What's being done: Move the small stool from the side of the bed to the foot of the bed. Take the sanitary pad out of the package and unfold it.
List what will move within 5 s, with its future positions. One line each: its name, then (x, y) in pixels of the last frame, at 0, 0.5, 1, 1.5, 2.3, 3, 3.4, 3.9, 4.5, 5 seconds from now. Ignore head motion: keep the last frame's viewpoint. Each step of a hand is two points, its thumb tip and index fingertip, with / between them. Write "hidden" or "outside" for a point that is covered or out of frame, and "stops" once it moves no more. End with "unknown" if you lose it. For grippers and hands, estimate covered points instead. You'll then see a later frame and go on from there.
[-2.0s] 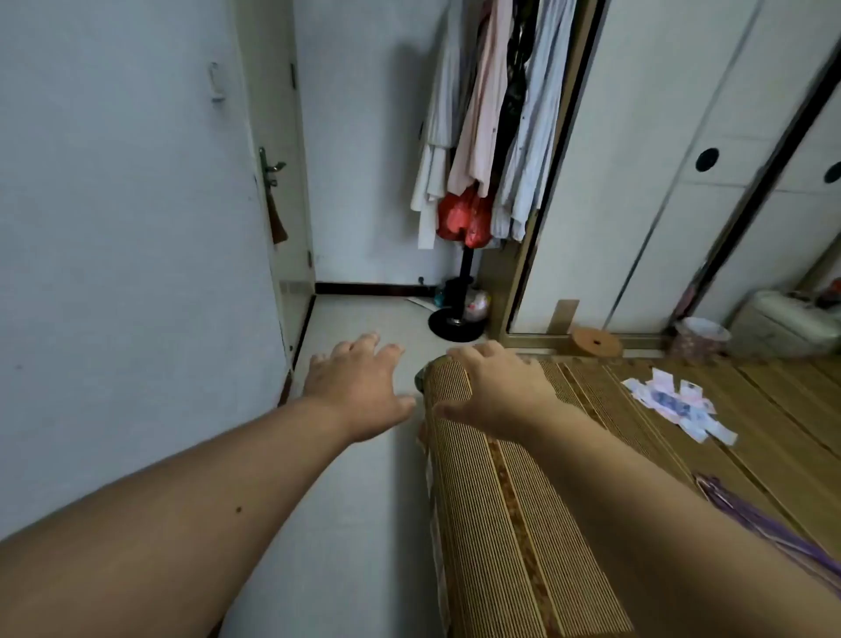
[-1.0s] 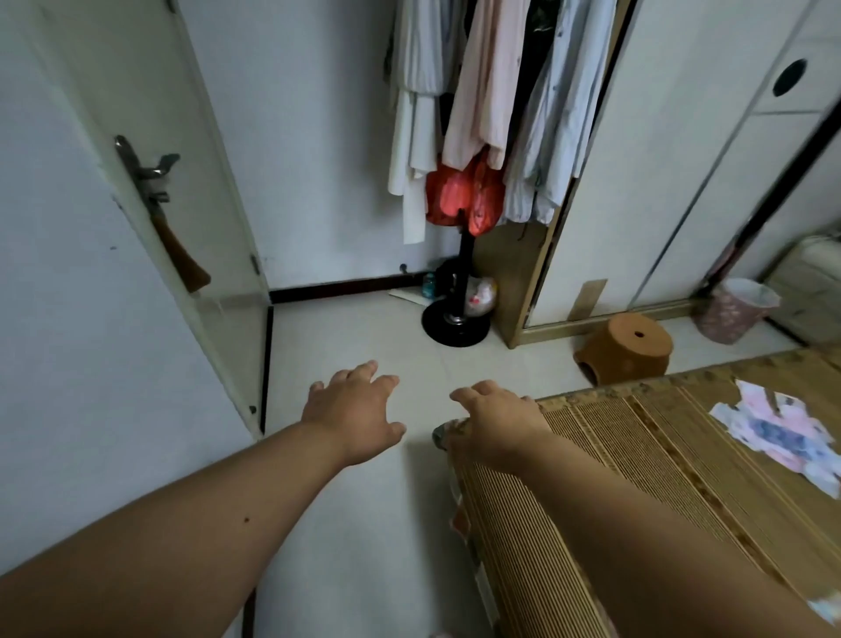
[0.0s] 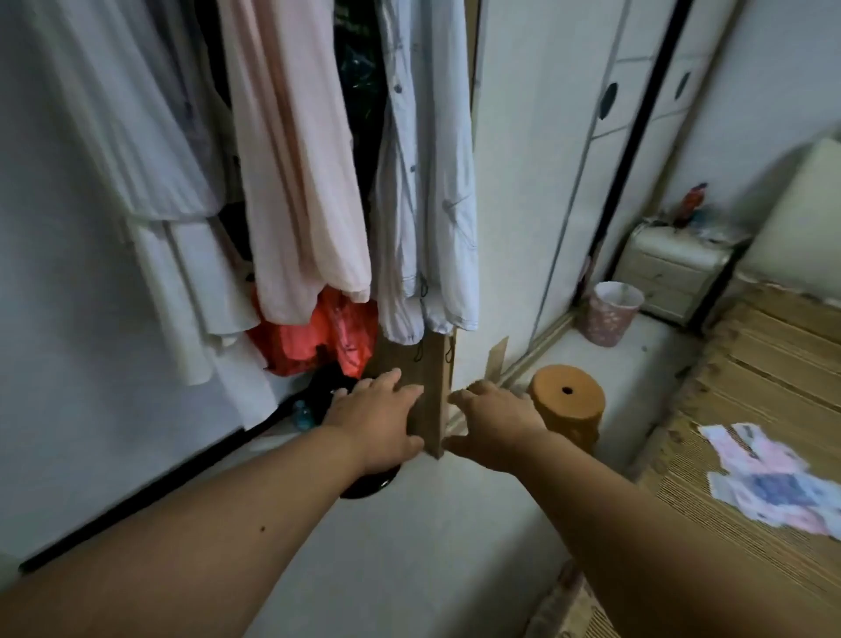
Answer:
blue patterned pad: (775, 488) (775, 488) (775, 488) (775, 488) (775, 488) (775, 488) (775, 488) (775, 488) (786, 484) (742, 461)
pink floral pad: hidden hidden hidden (734, 460) (734, 460) (734, 460) (734, 460) (734, 460) (732, 453) (695, 429)
left hand: (423, 439)/(420, 379) (535, 372)/(550, 335) (692, 315)/(712, 290) (807, 327)/outside outside outside outside (791, 437)/(833, 458) (767, 474)/(808, 492) (712, 450)/(758, 470)
right hand: (438, 437)/(448, 400) (540, 382)/(564, 361) (698, 326)/(723, 312) (818, 337)/outside outside outside outside (807, 455)/outside (770, 474)/(807, 498) (724, 450)/(760, 474)

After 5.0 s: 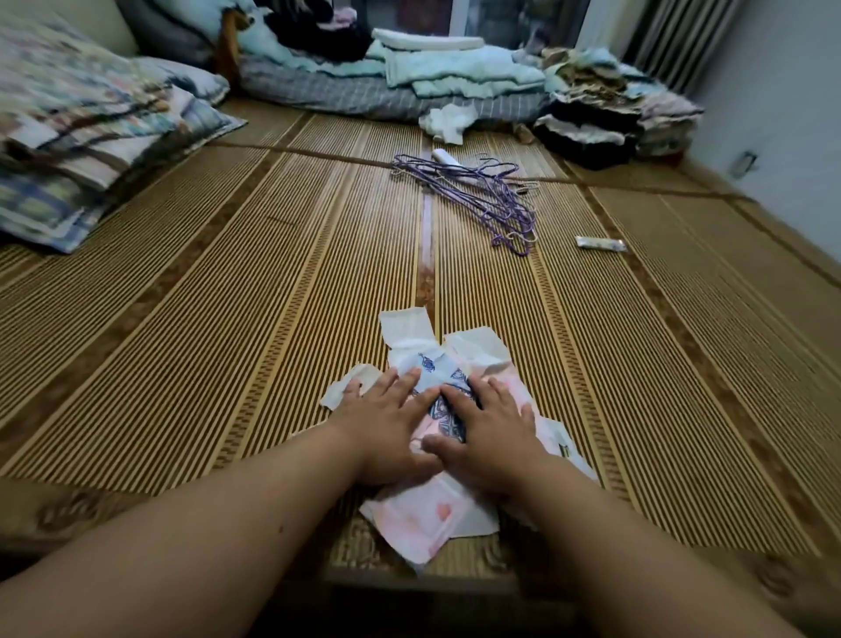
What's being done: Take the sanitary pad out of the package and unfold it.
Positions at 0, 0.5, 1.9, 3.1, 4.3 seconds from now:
blue patterned pad: (442, 401) (449, 425) (475, 336) (511, 364) (454, 374)
pink floral pad: (427, 502) (425, 543) (446, 501) stops
left hand: (442, 456)/(439, 378) (442, 491)/(443, 405) (411, 277)/(484, 316) (515, 376)/(522, 342) (322, 368)/(322, 379)
right hand: (426, 435)/(442, 376) (428, 468)/(445, 400) (509, 253)/(496, 268) (566, 177)/(536, 163) (599, 326)/(596, 336)

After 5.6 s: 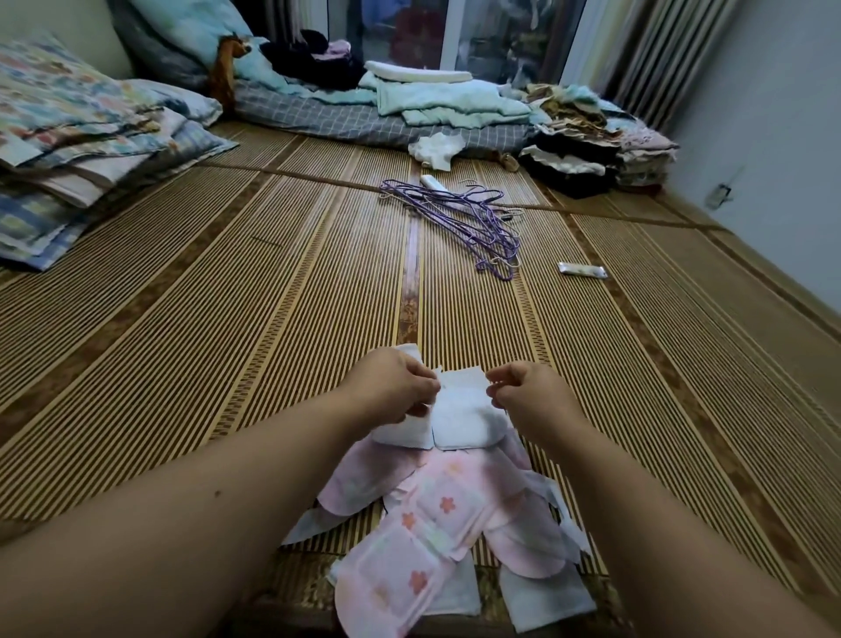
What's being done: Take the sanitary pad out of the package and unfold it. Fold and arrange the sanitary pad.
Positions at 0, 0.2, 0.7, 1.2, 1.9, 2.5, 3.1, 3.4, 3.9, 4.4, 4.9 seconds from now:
blue patterned pad: (435, 418) (433, 418) (430, 417) (430, 416) (432, 416) (421, 415) (380, 427) (396, 420) (404, 397) (272, 341) (251, 359)
left hand: (436, 382)/(440, 388) (417, 377)/(423, 379) (370, 392)/(362, 400) (381, 392)/(385, 383) (411, 378)/(411, 380) (372, 377)/(364, 391) (381, 418)/(375, 411) (386, 401)/(379, 400) (400, 380)/(397, 351) (262, 345)/(255, 335) (387, 425)/(393, 387)
right hand: (499, 388)/(486, 375) (501, 403)/(485, 388) (489, 411)/(495, 415) (487, 412)/(487, 409) (493, 417)/(489, 407) (456, 386)/(455, 384) (407, 438)/(385, 410) (413, 423)/(413, 386) (418, 394)/(418, 388) (437, 403)/(445, 378) (451, 402)/(462, 361)

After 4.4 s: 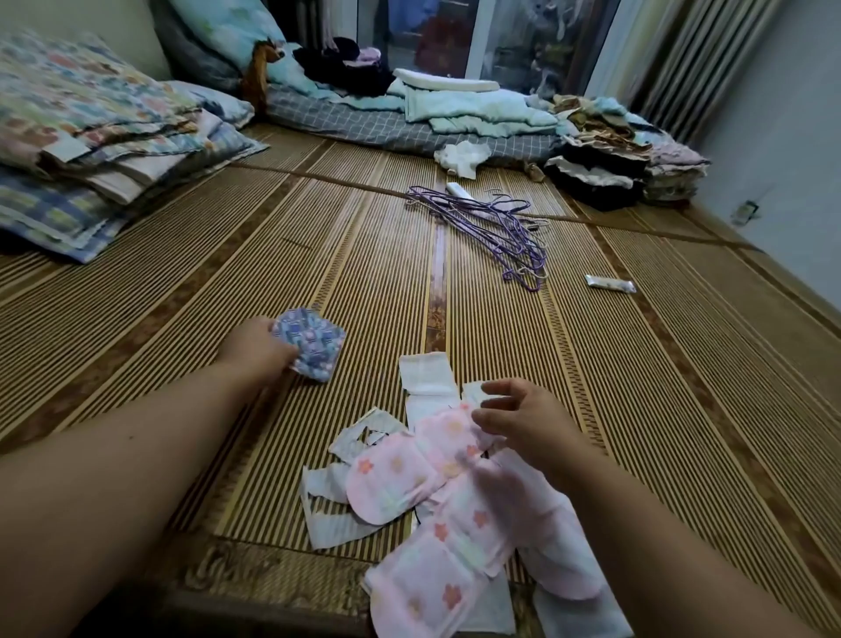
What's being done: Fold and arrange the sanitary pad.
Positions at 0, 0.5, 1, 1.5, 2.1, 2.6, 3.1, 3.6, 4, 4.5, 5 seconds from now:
blue patterned pad: (307, 343) (283, 356) stops
pink floral pad: (420, 459) (420, 459) (460, 453) (456, 444) (540, 387) (505, 378) (492, 450) (498, 452) (475, 458) (493, 466) (525, 459)
left hand: (295, 346)/(288, 336) (420, 434)/(425, 395) (445, 473)/(447, 439) (445, 472)/(451, 421) (439, 379)/(438, 379) (386, 362)/(394, 364) (385, 447)/(401, 434) (363, 416)/(367, 403) (375, 412)/(381, 405) (400, 393)/(404, 381) (482, 405)/(495, 384)
right hand: (471, 414)/(477, 388) (482, 412)/(493, 371) (480, 410)/(490, 415) (459, 407)/(466, 403) (541, 318)/(564, 319) (554, 369)/(563, 373) (546, 419)/(551, 405) (578, 404)/(571, 418) (496, 437)/(485, 424) (507, 451)/(499, 404) (560, 442)/(539, 407)

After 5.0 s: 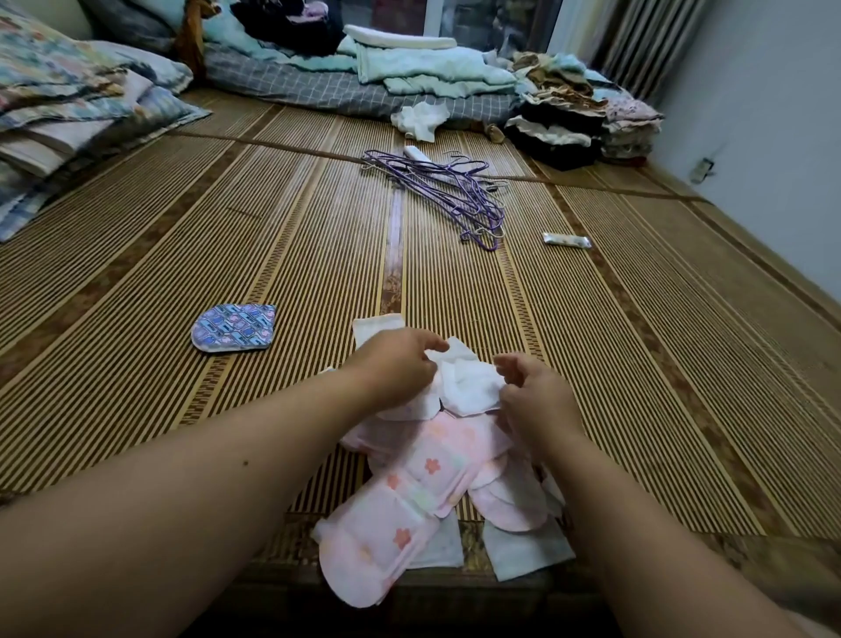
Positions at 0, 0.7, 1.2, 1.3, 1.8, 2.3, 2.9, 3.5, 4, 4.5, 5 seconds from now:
pink floral pad: (443, 389) (434, 392) (432, 392) (430, 392) (400, 383) (402, 390) (303, 315) (232, 322) (227, 326) stops
pink floral pad: (407, 495) (407, 495) (407, 495) (407, 495) (407, 495) (407, 495) hidden hidden (411, 495) (416, 474) (428, 358)
left hand: (432, 359)/(446, 339) (370, 376)/(363, 353) (373, 405)/(365, 394) (376, 391)/(370, 389) (389, 375)/(395, 372) (401, 380)/(406, 379) (279, 316)/(280, 289) (226, 320)/(222, 288) (430, 460)/(420, 434) (446, 437)/(440, 404) (416, 348)/(456, 325)
right hand: (509, 390)/(490, 359) (490, 376)/(506, 374) (492, 396)/(498, 390) (489, 385)/(499, 370) (408, 364)/(407, 356) (410, 395)/(396, 357) (323, 331)/(320, 308) (331, 323)/(330, 298) (452, 445)/(467, 415) (456, 399)/(464, 402) (489, 302)/(471, 338)

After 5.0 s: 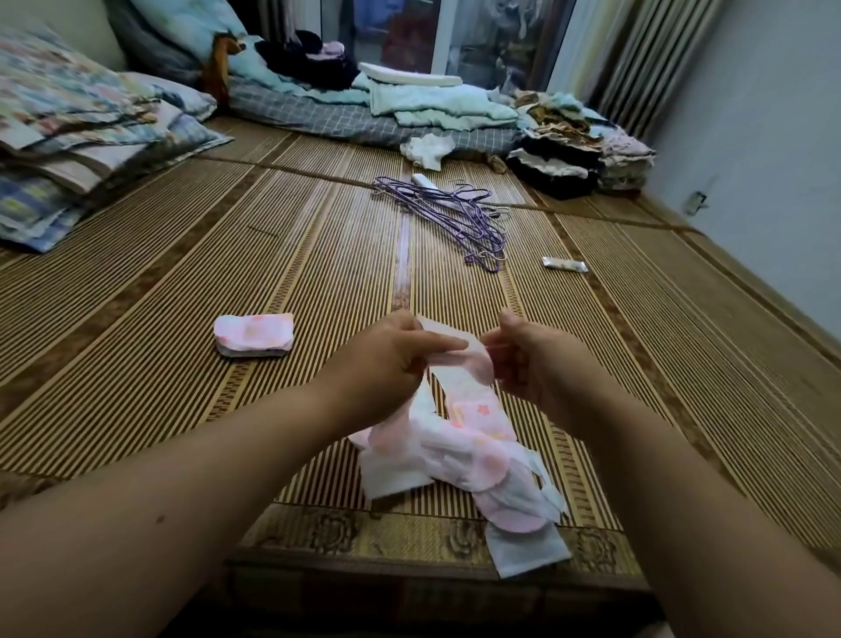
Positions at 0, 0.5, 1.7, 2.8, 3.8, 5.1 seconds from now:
pink floral pad: (440, 362) (449, 360) (454, 328) (421, 416) (434, 415) (389, 405)
left hand: (428, 355)/(465, 335) (421, 376)/(457, 351) (389, 367)/(391, 374) (337, 383)/(329, 363) (384, 382)/(369, 389) (370, 406)/(384, 402)
right hand: (495, 314)/(477, 347) (466, 327)/(457, 343) (589, 228)/(557, 222) (468, 386)/(467, 375) (483, 410)/(493, 405) (394, 388)/(393, 397)

